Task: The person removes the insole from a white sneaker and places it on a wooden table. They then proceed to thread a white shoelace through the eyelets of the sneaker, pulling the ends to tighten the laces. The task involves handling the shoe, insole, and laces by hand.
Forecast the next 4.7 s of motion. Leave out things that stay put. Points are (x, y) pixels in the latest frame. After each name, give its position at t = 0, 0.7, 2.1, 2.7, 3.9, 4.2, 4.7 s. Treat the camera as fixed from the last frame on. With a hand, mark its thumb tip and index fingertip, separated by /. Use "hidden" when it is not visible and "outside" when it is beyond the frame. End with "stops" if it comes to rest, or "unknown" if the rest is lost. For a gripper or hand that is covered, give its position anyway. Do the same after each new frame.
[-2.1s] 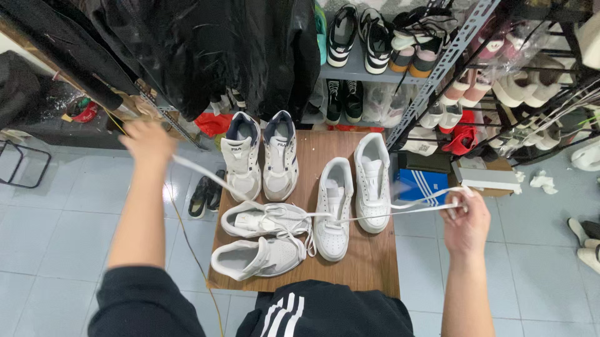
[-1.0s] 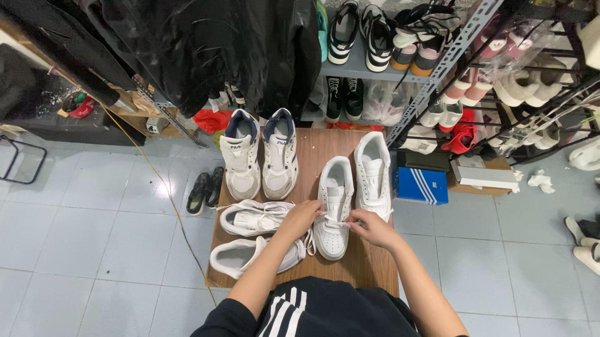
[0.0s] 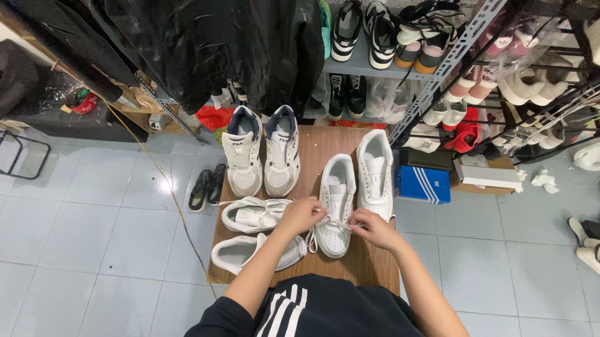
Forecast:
white shoelace: (335, 224) (328, 217) (347, 217) (381, 223) (338, 206) (325, 217) (301, 224)
left hand: (325, 213)/(318, 215) (293, 193)/(283, 181) (333, 211)/(329, 201) (336, 214)/(340, 226) (288, 197)/(286, 187) (263, 211)/(257, 203) (229, 228)/(217, 221)
right hand: (349, 229)/(355, 229) (349, 226)/(353, 225) (371, 208)/(382, 220) (442, 219)/(447, 240) (396, 219)/(406, 224) (391, 211)/(383, 211) (363, 217)/(360, 213)

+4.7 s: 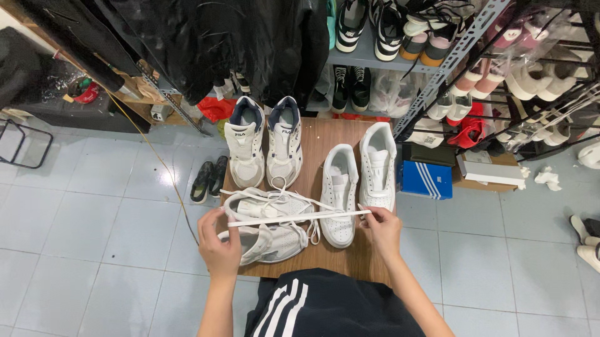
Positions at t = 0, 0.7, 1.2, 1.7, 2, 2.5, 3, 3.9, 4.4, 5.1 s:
white shoelace: (305, 216) (331, 213) (340, 215) (342, 217) (342, 217) (328, 209) (298, 198) (332, 205) (331, 197) (345, 193)
left hand: (232, 219)/(220, 211) (316, 212)/(321, 201) (343, 209)/(346, 194) (342, 211)/(347, 183) (344, 210)/(350, 184) (299, 190)/(308, 188) (110, 157)/(109, 159) (324, 208)/(314, 193) (310, 187)/(305, 185) (357, 163)/(359, 178)
right hand: (367, 212)/(364, 207) (354, 207)/(362, 203) (353, 208)/(360, 198) (350, 210)/(351, 196) (351, 210)/(348, 196) (355, 206)/(355, 200) (354, 213)/(352, 203) (352, 209)/(352, 203) (350, 207)/(352, 204) (361, 190)/(370, 169)

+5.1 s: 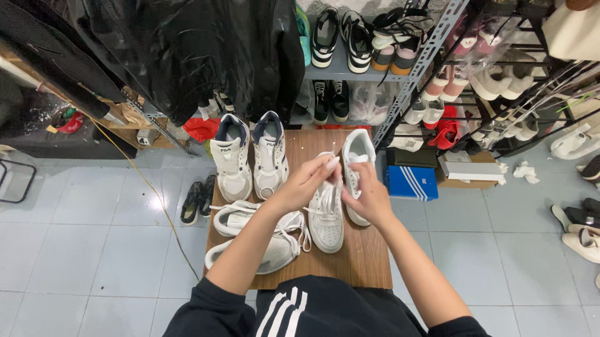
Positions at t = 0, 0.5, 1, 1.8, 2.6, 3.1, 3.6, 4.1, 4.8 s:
white shoelace: (326, 195) (328, 194) (357, 200) (301, 199) (328, 220) (305, 211) stops
left hand: (332, 164)/(336, 178) (344, 159)/(356, 159) (317, 220)/(311, 202) (241, 171)/(244, 162) (305, 209)/(310, 194) (309, 205)/(311, 201) (310, 210)/(308, 206) (315, 212)/(311, 206) (316, 208)/(312, 203)
right hand: (343, 191)/(349, 171) (324, 213)/(322, 207) (500, 158)/(494, 156) (327, 216)/(327, 212) (359, 249)/(364, 250) (311, 208)/(311, 199) (332, 221)/(331, 215) (329, 211)/(324, 207) (327, 215)/(324, 208)

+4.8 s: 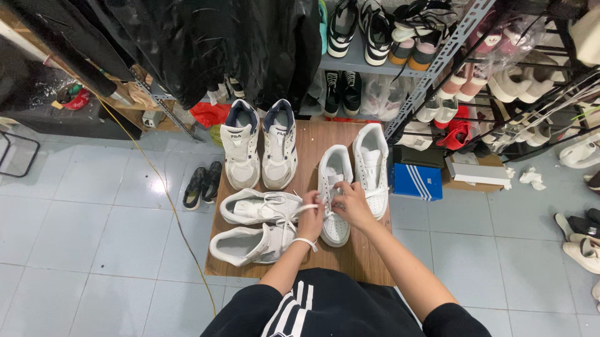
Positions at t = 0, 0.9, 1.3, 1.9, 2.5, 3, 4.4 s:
white shoelace: (317, 207) (369, 200) (366, 199) (343, 206) (358, 203) (359, 210) (320, 200)
left hand: (325, 203)/(321, 197) (323, 202)/(327, 198) (324, 203)/(329, 197) (319, 212)/(331, 196) (326, 216)/(329, 198) (330, 203)/(332, 196) (213, 163)/(189, 155)
right hand: (335, 211)/(333, 203) (566, 201)/(561, 192) (457, 199)/(469, 189) (362, 208)/(365, 206) (408, 206)/(411, 206) (397, 229)/(403, 233) (398, 215)/(401, 223)

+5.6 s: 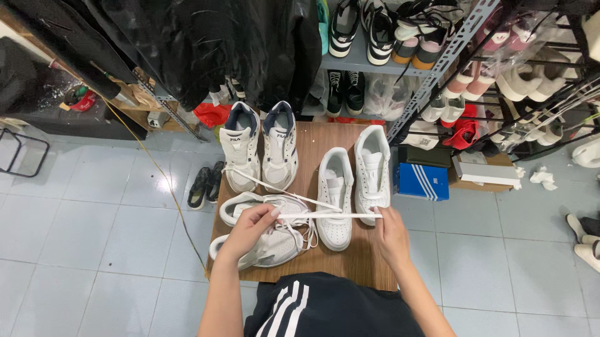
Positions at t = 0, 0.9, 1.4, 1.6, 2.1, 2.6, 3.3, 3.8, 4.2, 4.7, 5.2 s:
white shoelace: (326, 215) (329, 216) (338, 221) (340, 220) (331, 214) (297, 195) (314, 201) (324, 206) (336, 209) (353, 206) (310, 199)
left hand: (277, 213)/(281, 223) (317, 216)/(318, 207) (338, 211)/(341, 205) (338, 211)/(340, 206) (328, 205)/(327, 201) (172, 162)/(179, 161) (302, 202)/(302, 190) (314, 196)/(312, 195) (318, 202)/(315, 197) (302, 198)/(299, 195) (222, 166)/(224, 156)
right hand: (378, 214)/(373, 209) (351, 208)/(355, 205) (350, 209)/(354, 201) (348, 207)/(352, 197) (349, 211)/(343, 199) (353, 207)/(348, 201) (349, 210)/(347, 199) (348, 210)/(347, 201) (375, 189)/(365, 192) (516, 182)/(492, 174) (376, 214)/(376, 202)

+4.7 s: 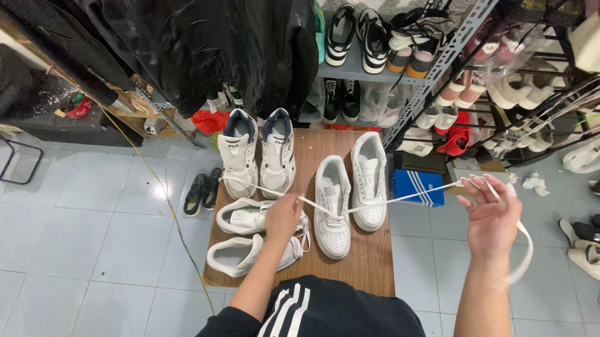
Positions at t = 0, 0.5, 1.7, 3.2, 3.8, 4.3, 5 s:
white shoelace: (352, 211) (310, 204) (312, 221) (314, 214) (312, 215) (328, 214) (385, 207)
left hand: (301, 203)/(298, 199) (225, 169)/(226, 160) (313, 212)/(316, 205) (323, 213)/(322, 204) (324, 213)/(329, 205) (322, 216)/(326, 208) (319, 219)/(326, 207)
right hand: (510, 189)/(488, 181) (374, 219)/(374, 207) (304, 238)/(297, 234) (334, 216)/(332, 212) (338, 215)/(335, 212) (362, 211)/(357, 207) (553, 205)/(547, 194)

